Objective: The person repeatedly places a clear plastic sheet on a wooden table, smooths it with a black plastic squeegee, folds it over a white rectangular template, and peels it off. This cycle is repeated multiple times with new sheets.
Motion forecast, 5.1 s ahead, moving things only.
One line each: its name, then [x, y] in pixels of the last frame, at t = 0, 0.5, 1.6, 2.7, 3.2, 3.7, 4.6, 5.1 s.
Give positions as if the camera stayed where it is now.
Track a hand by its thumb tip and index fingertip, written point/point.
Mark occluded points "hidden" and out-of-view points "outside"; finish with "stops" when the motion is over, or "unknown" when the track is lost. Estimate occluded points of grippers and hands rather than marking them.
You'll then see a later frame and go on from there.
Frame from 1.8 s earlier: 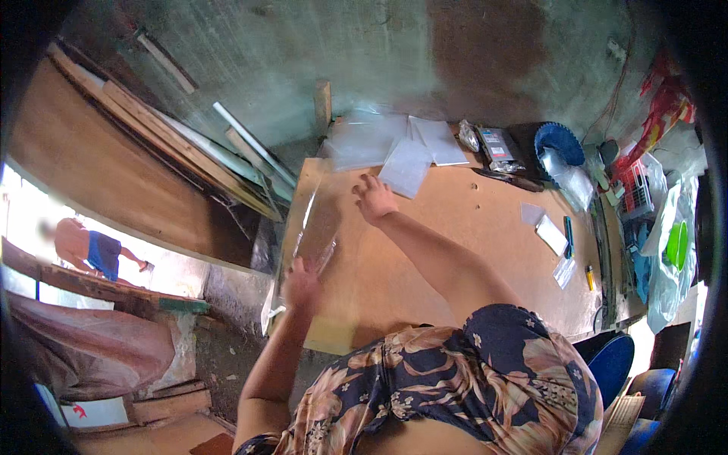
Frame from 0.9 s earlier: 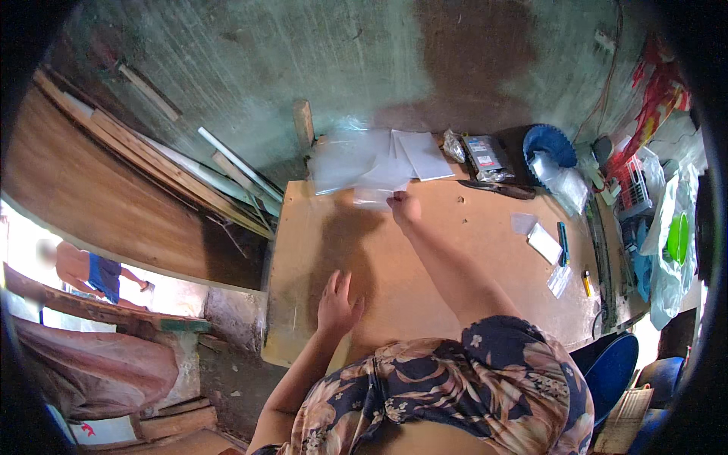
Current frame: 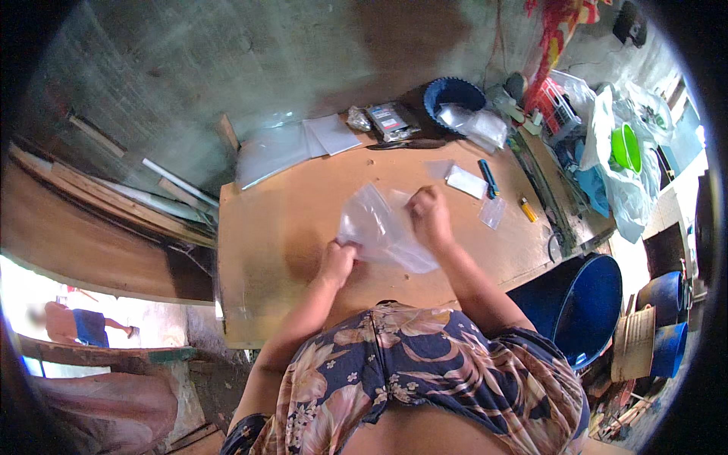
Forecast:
stack of translucent plastic sheets: [378, 230] [339, 185] stops
long clear plastic sheet: [404, 216] [454, 246] [353, 256] [399, 227] [416, 243] [402, 241] [393, 249] [401, 249]
small clear plastic piece: [491, 213] [491, 213] [491, 213] [491, 213] [491, 213] [491, 213] [491, 213] [478, 219]
left hand: [356, 241]/[357, 235] [337, 164]/[327, 165] [319, 230]/[314, 222] [370, 226]/[376, 231] [403, 244]/[398, 241] [357, 233]/[351, 234] [361, 275]/[354, 242] [377, 264]/[365, 228]
right hand: [413, 211]/[412, 208] [485, 206]/[485, 201] [474, 169]/[473, 170] [399, 210]/[396, 223] [448, 214]/[438, 229] [448, 241]/[445, 253] [449, 223]/[456, 203] [485, 222]/[483, 225]

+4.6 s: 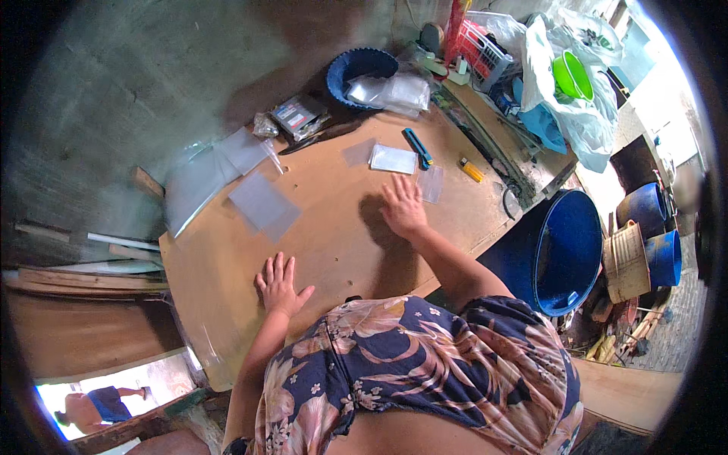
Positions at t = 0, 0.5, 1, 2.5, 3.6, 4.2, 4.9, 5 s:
curved black plastic squeegee: [505, 200] [505, 200] [505, 200] [505, 200] [505, 197] [499, 179] [386, 213] [386, 213]
long clear plastic sheet: [330, 256] [334, 258] [334, 258] [341, 253] stops
small clear plastic piece: [430, 183] [413, 199] [383, 228] [381, 229] hidden hidden hidden hidden
left hand: [308, 289]/[290, 258] [316, 277]/[293, 245] [377, 229]/[374, 239] [369, 231]/[366, 213] stops
right hand: [385, 209]/[388, 186] [423, 200]/[422, 203] [389, 236]/[393, 220] [404, 236]/[397, 219] [500, 200]/[514, 192] [500, 187]/[500, 187] [402, 216]/[406, 215] [402, 217]/[406, 216]

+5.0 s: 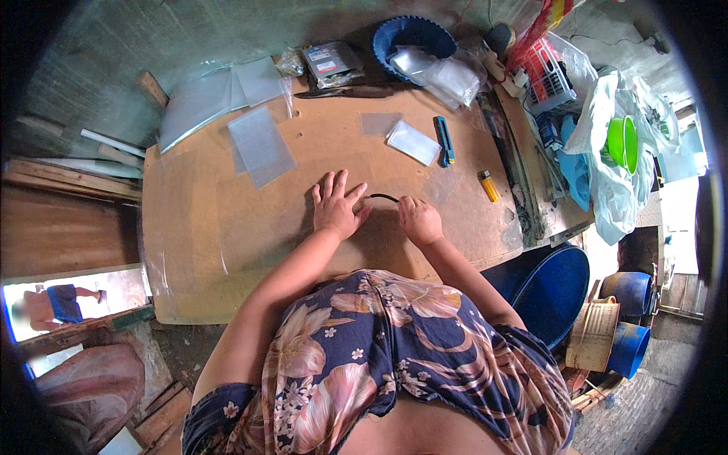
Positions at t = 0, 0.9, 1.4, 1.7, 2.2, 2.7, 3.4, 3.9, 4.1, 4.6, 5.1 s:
curved black plastic squeegee: [384, 197] [429, 192] [447, 208] [451, 207] [461, 214] [342, 200] [231, 220] [231, 222] [231, 224] [234, 205] [493, 228]
long clear plastic sheet: [324, 216] [328, 217] [320, 238] [300, 237] [298, 234] [284, 235] [281, 237] [282, 237] [282, 238] [283, 238] [306, 251]
left hand: [367, 208]/[363, 185] [365, 207]/[363, 184] [345, 238]/[331, 207] [268, 260]/[258, 231] [238, 247]/[223, 226] [219, 235]/[225, 217] [221, 237]/[223, 217] unknown
right hand: [400, 207]/[405, 207] [436, 208]/[433, 210] [453, 223]/[448, 224] [457, 223]/[452, 225] [463, 230]/[458, 231] [361, 219]/[359, 217] [256, 224]/[262, 221] [256, 227]/[258, 222] [256, 228]/[257, 223] [262, 214]/[267, 209] [484, 238]/[488, 235]

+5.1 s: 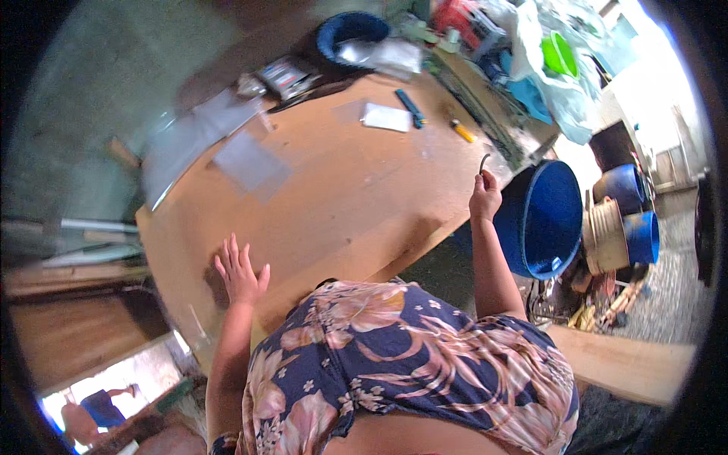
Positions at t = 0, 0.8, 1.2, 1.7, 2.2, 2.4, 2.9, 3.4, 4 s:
curved black plastic squeegee: [482, 163] [498, 167] stops
long clear plastic sheet: [330, 245] [337, 212] [260, 268] [127, 292] [178, 253] [176, 265] [184, 296] stops
long clear plastic sheet: hidden hidden hidden hidden hidden hidden [245, 145] [203, 222] [325, 194]
left hand: [271, 269]/[256, 243] [302, 234]/[300, 231] [239, 293]/[228, 284] [136, 343]/[126, 332] [216, 292]/[193, 281] [223, 289]/[194, 280] [283, 300]/[266, 279] [232, 241]/[196, 225] [294, 175]/[284, 193]
right hand: [478, 175]/[480, 172] [432, 169]/[443, 145] [288, 216]/[278, 216] [135, 228]/[129, 223] [269, 197]/[258, 170] [300, 199]/[290, 176] [250, 178]/[248, 168] [233, 193]/[232, 195] [335, 166]/[333, 167]

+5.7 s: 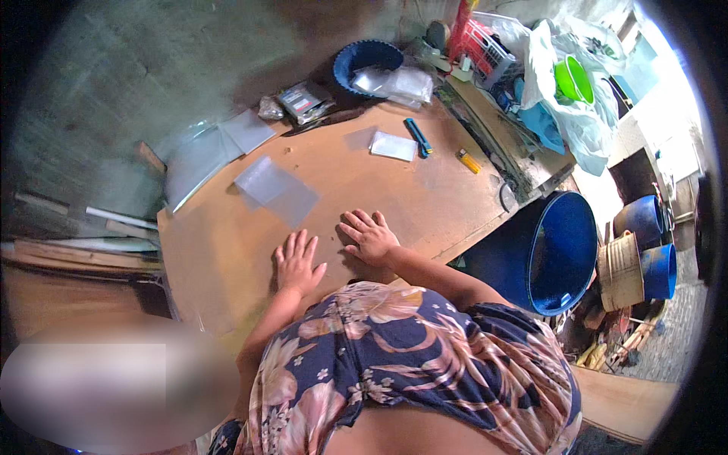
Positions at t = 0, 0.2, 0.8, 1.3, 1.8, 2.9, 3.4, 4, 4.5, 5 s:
curved black plastic squeegee: [502, 196] [502, 196] [502, 196] [502, 196] [502, 196] [502, 196] [502, 196] [501, 190] [451, 168] [392, 191]
long clear plastic sheet: [330, 250] [333, 244] [352, 234] [352, 234] [352, 234] [377, 211] [376, 207] [378, 208] hidden hidden
small clear plastic piece: [430, 174] [429, 177] [397, 202] [387, 205] [376, 221] hidden hidden hidden hidden hidden
left hand: [326, 263]/[315, 235] [314, 265]/[306, 236] [374, 221]/[360, 188] [376, 208]/[370, 218] [307, 236]/[301, 229] [379, 214]/[369, 192] [376, 209]/[370, 189] [376, 209]/[370, 189] unknown
right hand: [353, 244]/[348, 220] [406, 196]/[416, 176] [402, 194]/[398, 201] [389, 211]/[393, 197] [397, 213]/[371, 197] unknown

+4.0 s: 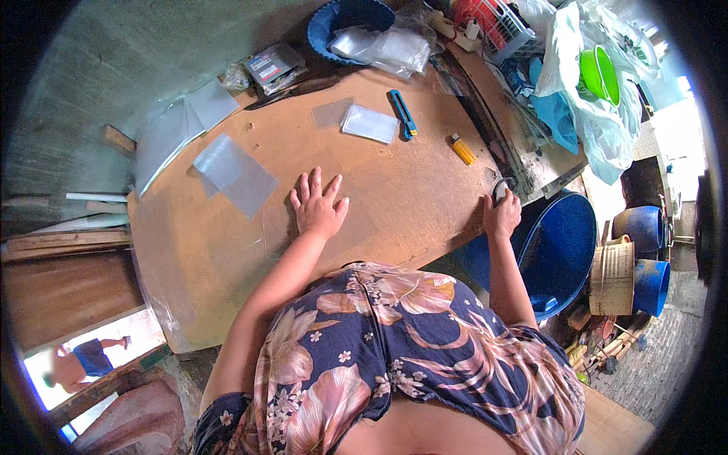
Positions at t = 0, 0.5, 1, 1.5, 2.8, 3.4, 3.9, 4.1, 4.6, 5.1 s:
curved black plastic squeegee: [496, 190] [436, 161] [359, 185] [361, 185] [427, 166] [387, 180] [254, 235] [221, 263] stops
long clear plastic sheet: [330, 216] hidden hidden hidden [264, 266] [236, 280] [224, 284] stops
right hand: [490, 197]/[507, 189] [458, 180]/[458, 178] [381, 191]/[384, 189] [382, 191]/[385, 190] [443, 179]/[440, 180] [409, 195]/[403, 196] [293, 238]/[294, 234] [251, 256]/[254, 250] [245, 256]/[250, 251] [246, 258]/[249, 252]

